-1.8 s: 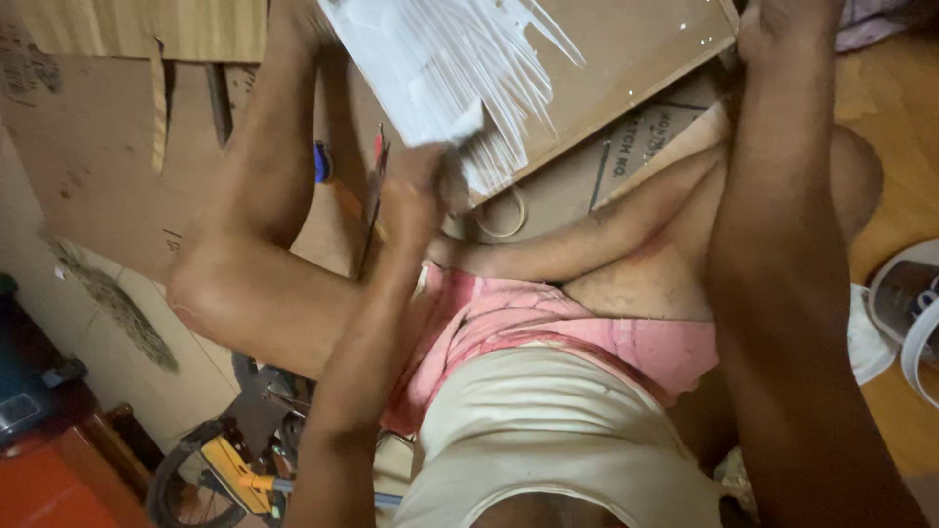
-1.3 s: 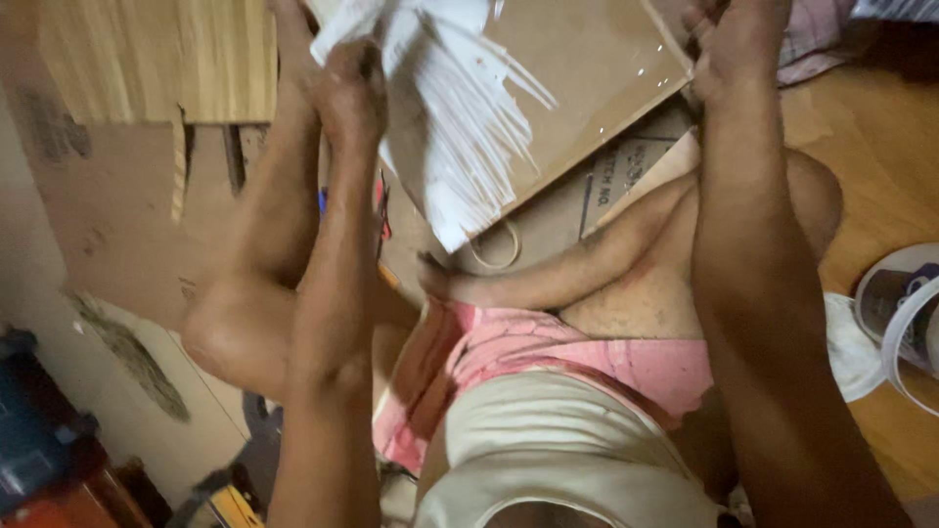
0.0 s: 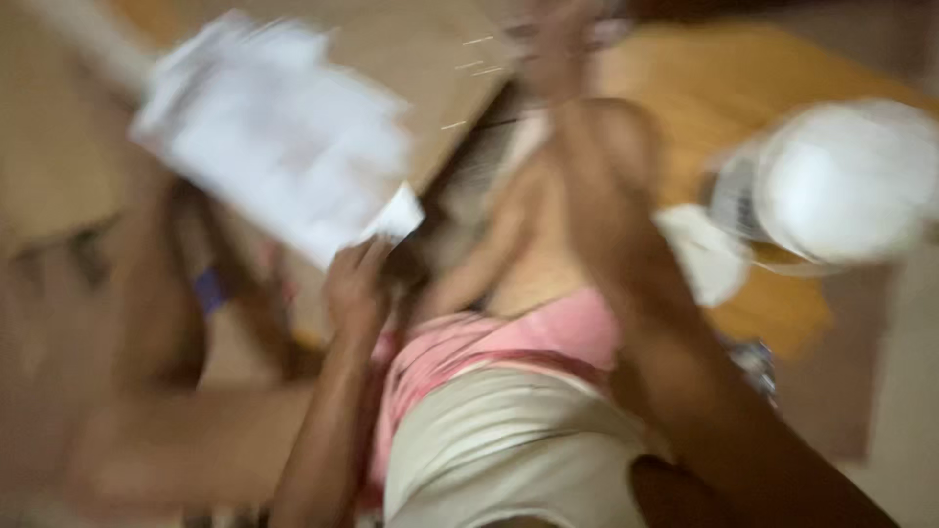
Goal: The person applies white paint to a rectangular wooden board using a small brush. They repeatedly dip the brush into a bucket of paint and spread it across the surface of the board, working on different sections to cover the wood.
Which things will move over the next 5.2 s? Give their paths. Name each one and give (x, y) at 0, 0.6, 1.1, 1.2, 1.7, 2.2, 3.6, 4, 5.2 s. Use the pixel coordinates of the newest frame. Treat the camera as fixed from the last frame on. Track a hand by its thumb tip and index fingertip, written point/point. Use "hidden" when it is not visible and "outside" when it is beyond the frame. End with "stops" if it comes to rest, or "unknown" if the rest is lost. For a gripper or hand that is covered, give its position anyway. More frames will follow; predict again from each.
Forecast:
small orange paint spreader coated in white: (392, 219) (486, 165) (556, 197) (545, 200) (505, 191) (603, 184) (394, 92) (301, 66) (363, 159)
white plastic paint bucket with handle: (829, 183) (829, 183) (797, 145) (779, 137) (618, 165) (576, 180) (730, 107) (862, 120) (790, 201)
left hand: (381, 249)/(386, 225) (479, 196)/(485, 188) (526, 230)/(532, 218) (516, 230)/(520, 215) (472, 250)/(480, 222) (602, 191)/(597, 187) (394, 119)/(394, 116) (298, 102)/(302, 85) (348, 191)/(348, 172)

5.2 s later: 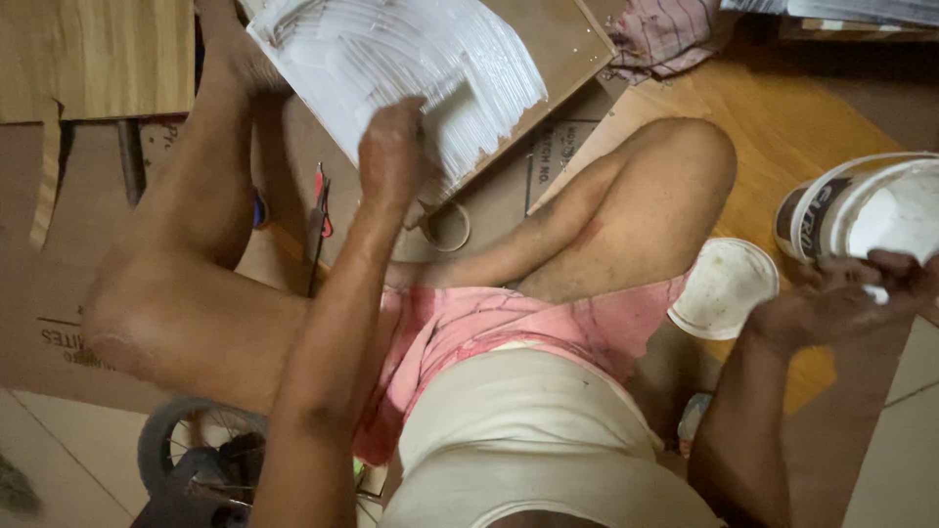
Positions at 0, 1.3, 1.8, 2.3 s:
small orange paint spreader coated in white: (445, 100) (468, 215) (393, 188) (401, 200)
white plastic paint bucket with handle: (873, 223) (786, 214) stops
left hand: (420, 129)/(425, 109) (439, 241)/(448, 220) (383, 247)/(384, 221) (396, 242)/(398, 223)
right hand: (836, 262)/outside (628, 15)/(626, 35) (633, 13)/(631, 30) (639, 15)/(630, 23)

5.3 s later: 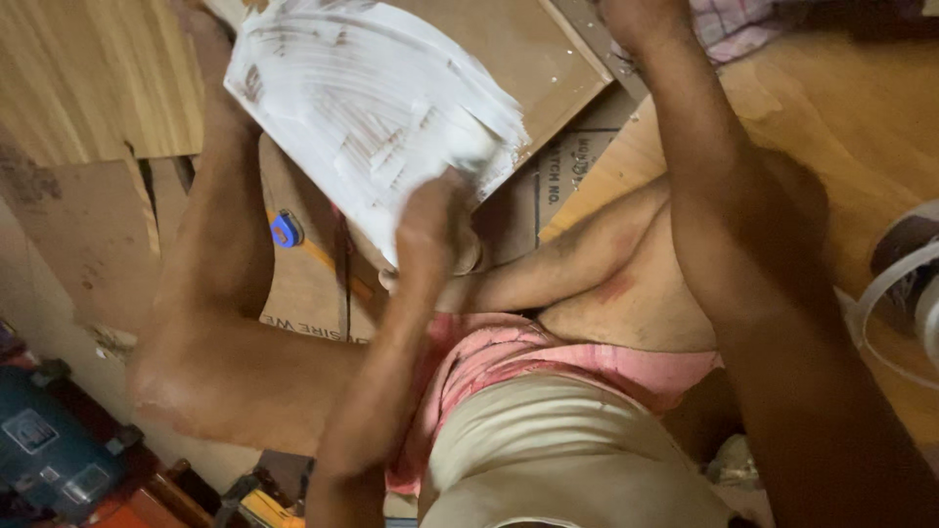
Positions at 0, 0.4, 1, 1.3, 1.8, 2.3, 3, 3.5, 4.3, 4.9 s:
small orange paint spreader coated in white: (467, 151) (381, 65) (353, 43) (285, 33) (259, 8) outside outside outside outside outside
left hand: (462, 215)/(461, 179) (377, 95)/(368, 72) (354, 93)/(346, 71) (314, 74)/(309, 56) (268, 62)/(233, 28) (324, 15)/(319, 22) (317, 39)/(299, 18) outside outside outside

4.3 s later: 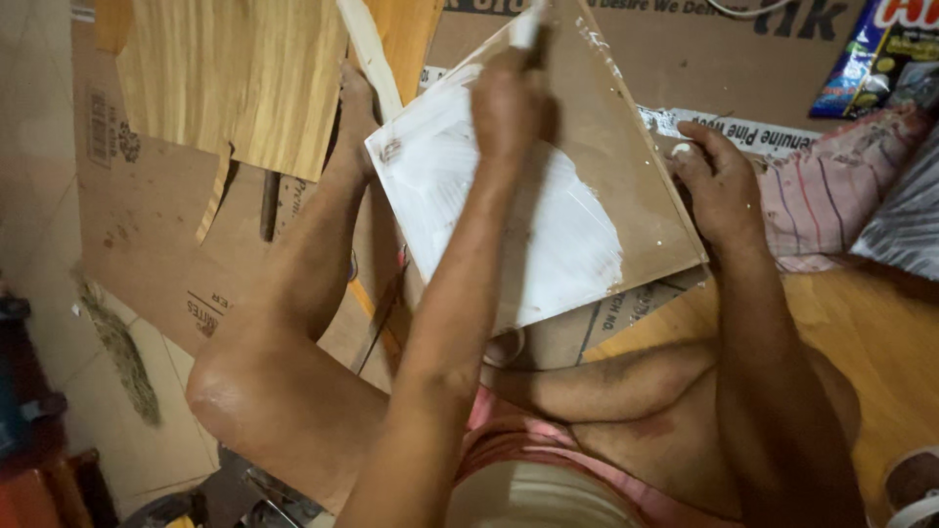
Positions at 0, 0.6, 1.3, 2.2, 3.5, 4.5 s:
small orange paint spreader coated in white: (528, 29) (505, 53) (457, 46) (505, 2) outside (637, 18)
left hand: (530, 70)/(528, 52) (473, 82)/(477, 70) (443, 73)/(446, 62) outside/(486, 1) (532, 33)/(529, 11) (606, 67)/(608, 61)
right hand: (681, 156)/(679, 132) (681, 157)/(680, 130) (678, 159)/(683, 128) (667, 152)/(676, 123) (676, 150)/(685, 120) (681, 138)/(692, 110)

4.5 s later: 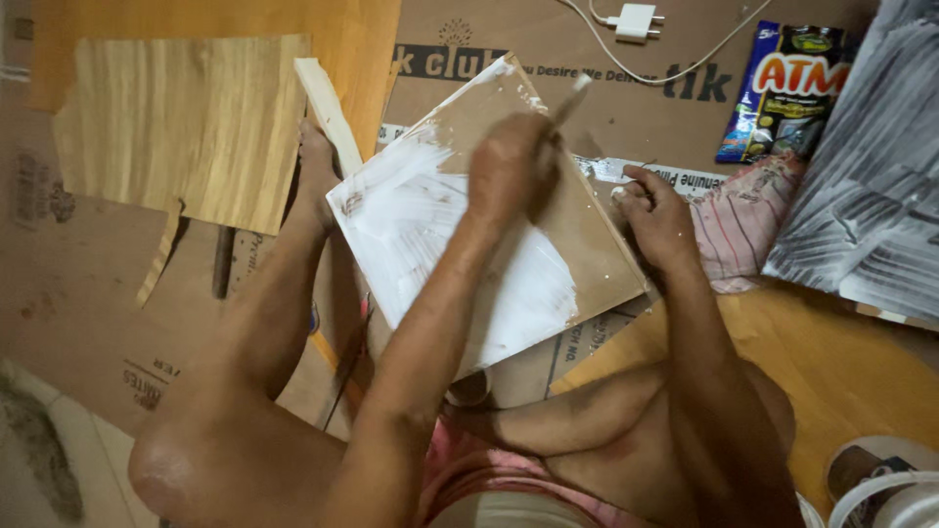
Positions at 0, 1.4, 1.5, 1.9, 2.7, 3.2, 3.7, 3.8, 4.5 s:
small orange paint spreader coated in white: (568, 103) (502, 64) (506, 65) (497, 73) (577, 94) (554, 166) (599, 263) (622, 278) outside
left hand: (546, 142)/(548, 137) (466, 97)/(474, 80) (479, 101)/(489, 85) (471, 106)/(481, 94) (543, 124)/(556, 109) (521, 191)/(526, 186) (569, 275)/(576, 255) (595, 295)/(600, 266) outside
right hand: (620, 198)/(627, 173) (619, 199)/(628, 173) (619, 199)/(630, 172) (618, 201)/(627, 173) (617, 206)/(628, 179) (664, 174)/(686, 145) outside outside outside

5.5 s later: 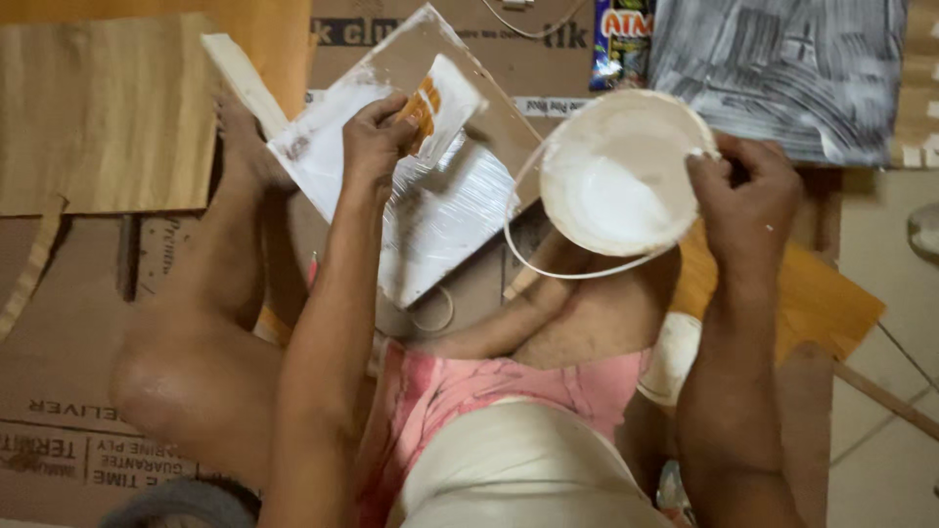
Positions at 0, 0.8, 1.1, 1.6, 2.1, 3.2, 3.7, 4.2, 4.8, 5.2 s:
small orange paint spreader coated in white: (437, 109) (468, 119) (377, 86) (384, 92) (406, 47) (364, 71) (384, 105) (336, 70) (328, 55) (357, 21)
white plastic paint bucket with handle: (625, 176) (806, 250) (798, 266) (766, 266) (766, 266) hidden hidden hidden hidden hidden
left hand: (418, 119)/(412, 99) (444, 139)/(453, 132) (361, 104)/(360, 92) (368, 113)/(370, 108) (391, 78)/(390, 76) (344, 91)/(350, 85) (374, 132)/(375, 121) (356, 87)/(345, 98) (354, 94)/(343, 86) (371, 56)/(371, 41)
right hand: (699, 156)/(714, 138) (872, 280)/(877, 271) (860, 307)/(862, 284) (746, 165)/(759, 146) (536, 68)/(537, 63) (533, 77)/(533, 69) (527, 81)/(528, 73) (524, 82)/(525, 71) stops

